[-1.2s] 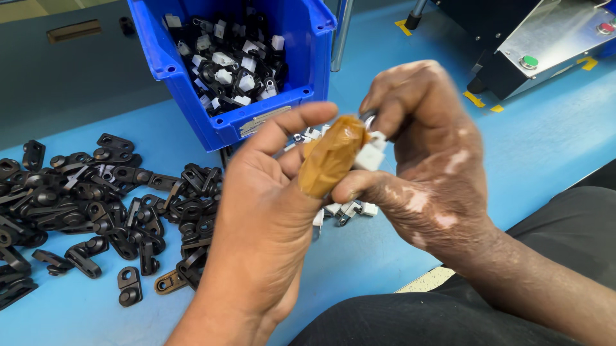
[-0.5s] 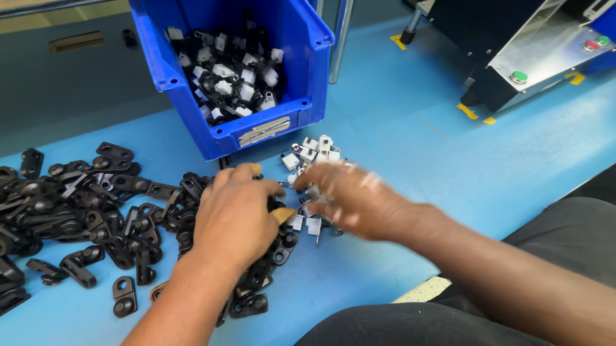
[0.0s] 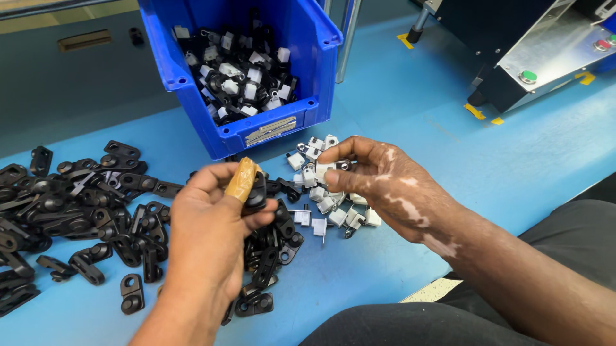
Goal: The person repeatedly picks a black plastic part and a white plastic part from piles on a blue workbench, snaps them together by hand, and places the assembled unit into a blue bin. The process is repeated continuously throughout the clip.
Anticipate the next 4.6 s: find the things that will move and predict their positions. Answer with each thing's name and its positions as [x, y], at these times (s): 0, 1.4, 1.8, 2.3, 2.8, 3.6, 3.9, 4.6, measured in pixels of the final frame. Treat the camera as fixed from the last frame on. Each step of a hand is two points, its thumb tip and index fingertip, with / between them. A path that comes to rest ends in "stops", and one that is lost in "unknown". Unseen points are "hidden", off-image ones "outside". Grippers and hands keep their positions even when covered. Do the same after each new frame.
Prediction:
black plastic part: [256, 192] [310, 168] [304, 127] [323, 134] [349, 144] [351, 186] [351, 201] [338, 186]
white plastic part with metal tab: [325, 173] [325, 151] [324, 120] [363, 135] [427, 137] [363, 223] [363, 237] [352, 193]
left hand: [244, 169]/[251, 168] [286, 165]/[304, 163] [294, 152]/[286, 116] [324, 128]/[317, 116] [312, 129]/[316, 116] [323, 182]/[304, 155] [323, 197]/[318, 161] [267, 224]/[260, 213]
right hand: [326, 178]/[321, 164] [331, 165]/[322, 138] [327, 152]/[327, 108] [330, 168]/[369, 114] [368, 166]/[385, 126] [338, 251]/[354, 203] [340, 280]/[371, 203] [338, 223]/[337, 189]

